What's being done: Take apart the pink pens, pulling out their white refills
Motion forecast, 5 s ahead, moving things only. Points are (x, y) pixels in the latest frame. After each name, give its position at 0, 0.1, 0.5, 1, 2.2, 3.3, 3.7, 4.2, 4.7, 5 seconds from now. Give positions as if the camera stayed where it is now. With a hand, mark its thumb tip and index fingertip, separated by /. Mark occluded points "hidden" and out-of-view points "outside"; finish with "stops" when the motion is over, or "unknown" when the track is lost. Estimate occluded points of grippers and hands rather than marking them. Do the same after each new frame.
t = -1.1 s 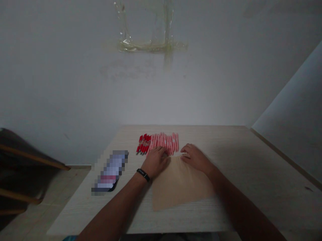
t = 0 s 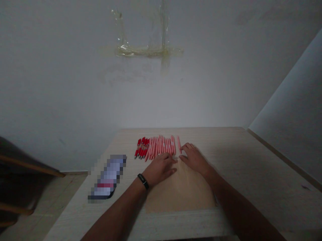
pink pen front barrel: (179, 144) (181, 142) (184, 144) (184, 145) (172, 159) (174, 161) (173, 161) (172, 163) stops
left hand: (176, 171)/(178, 163) (176, 170)/(178, 163) (175, 169)/(177, 163) (174, 165)/(173, 162) (168, 162)/(167, 162) (169, 162)/(171, 163) (171, 163)/(170, 163) stops
right hand: (181, 157)/(179, 151) (181, 157)/(179, 150) (188, 152)/(187, 151) (192, 151)/(192, 152) (181, 160)/(182, 160) (179, 163)/(184, 163) (179, 165)/(183, 165) (179, 165)/(183, 165) (180, 163)/(181, 164) (180, 167)/(182, 163)

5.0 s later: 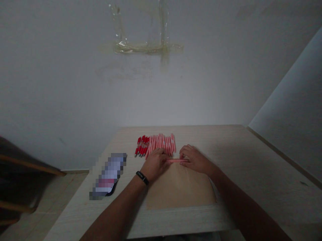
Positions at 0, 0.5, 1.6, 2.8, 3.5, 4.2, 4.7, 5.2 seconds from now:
pink pen front barrel: (173, 161) (173, 161) (173, 163) (172, 163) (172, 163) (168, 161) (170, 169) (169, 172)
left hand: (171, 162)/(170, 161) (171, 162)/(169, 162) (173, 164)/(171, 164) (172, 164)/(171, 164) (173, 165)/(172, 164) (167, 162)/(166, 162) (174, 169)/(169, 166) (170, 163)/(169, 165)
right hand: (180, 164)/(182, 160) (180, 162)/(181, 160) (179, 166)/(179, 161) (179, 167)/(179, 163) (180, 166)/(180, 165) (187, 163)/(186, 162) (186, 164)/(185, 163) (182, 165)/(180, 162)

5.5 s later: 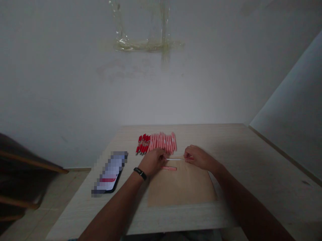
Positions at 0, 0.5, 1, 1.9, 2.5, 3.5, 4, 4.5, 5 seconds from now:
pink pen front barrel: (169, 168) (169, 168) (169, 168) (169, 168) (169, 168) (172, 166) (174, 164) (174, 159) (173, 157)
pink pen rear barrel: (189, 159) (189, 161) (188, 164) (189, 158) (190, 170) stops
white pen refill: (174, 159) (172, 164) (173, 163) (174, 167) (173, 168) (169, 179) stops
left hand: (166, 161)/(166, 161) (164, 164)/(166, 163) (164, 164)/(164, 164) (172, 173)/(169, 169) (168, 172)/(168, 169) (171, 169)/(170, 166) (175, 167)/(172, 167) (167, 162)/(170, 160) (171, 157)/(173, 154)
right hand: (187, 160)/(187, 159) (185, 162)/(186, 161) (187, 166)/(186, 165) (186, 159)/(186, 158) (186, 156)/(187, 157) (182, 175)/(185, 169) (177, 168)/(177, 165) (181, 160)/(182, 160) (178, 164)/(180, 163)

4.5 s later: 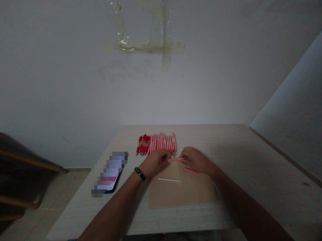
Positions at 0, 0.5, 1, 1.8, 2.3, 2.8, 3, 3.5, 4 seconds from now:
pink pen front barrel: (175, 159) (173, 157) (173, 158) (172, 163) (174, 162) (171, 171) stops
left hand: (167, 163)/(170, 161) (172, 158)/(173, 155) (169, 158)/(170, 157) (169, 164)/(167, 163) (176, 164)/(174, 162) (169, 163)/(169, 163) (168, 164)/(169, 164) (163, 155)/(163, 156) (155, 157)/(156, 156)
right hand: (181, 161)/(182, 161) (178, 165)/(180, 164) (180, 164)/(181, 162) (181, 165)/(182, 164) (179, 163)/(180, 162) (184, 161)/(183, 160) (184, 162)/(183, 161) (190, 155)/(190, 155) (195, 156)/(194, 154)

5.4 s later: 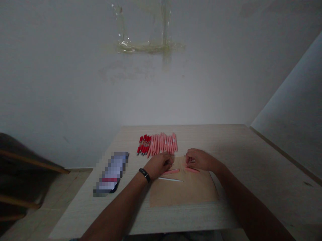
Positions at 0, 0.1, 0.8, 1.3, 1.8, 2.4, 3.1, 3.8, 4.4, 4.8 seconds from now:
pink pen front barrel: (172, 172) (172, 172) (172, 172) (172, 172) (172, 172) (174, 171) (173, 161) stops
pink pen rear barrel: (192, 170) (192, 170) (192, 170) (192, 170) (192, 170) (192, 170) (192, 170) (191, 169) (191, 168) (188, 158)
left hand: (169, 166)/(171, 166) (169, 166)/(171, 166) (174, 163)/(173, 163) (173, 163)/(173, 163) (174, 164)/(175, 164) (178, 173)/(172, 165) (173, 163)/(168, 163) (175, 164)/(170, 164) (175, 162)/(170, 163) (173, 162)/(170, 163)
right hand: (188, 166)/(189, 164) (188, 166)/(188, 164) (182, 161)/(182, 162) (181, 161)/(182, 161) (177, 164)/(179, 164) (181, 161)/(181, 161) (183, 160)/(184, 161) (182, 161)/(180, 161) (189, 170)/(192, 166) (188, 160)/(187, 159)

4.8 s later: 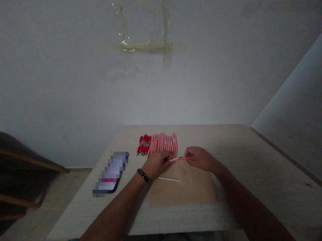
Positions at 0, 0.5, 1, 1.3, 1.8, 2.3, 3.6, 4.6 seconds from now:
pink pen front barrel: (174, 159) (172, 165) (174, 166) stops
pink pen rear barrel: (189, 158) (189, 163) (189, 167) (188, 168) (188, 169) (189, 174) (189, 174) (187, 161)
white pen refill: (170, 179) (170, 179) (174, 179) (174, 179) (175, 175) (175, 165) (174, 164) (173, 163)
left hand: (174, 162)/(170, 163) (171, 168)/(170, 166) (174, 180)/(174, 175) (171, 182)/(172, 179) (171, 175)/(171, 175) (175, 167)/(170, 166) (172, 165)/(171, 165) (168, 164)/(168, 164)
right hand: (188, 160)/(188, 159) (185, 167)/(187, 163) (186, 173)/(187, 170) (185, 174)/(184, 171) (186, 176)/(185, 173) (184, 166)/(182, 164) (181, 172)/(186, 166) (187, 164)/(190, 163)

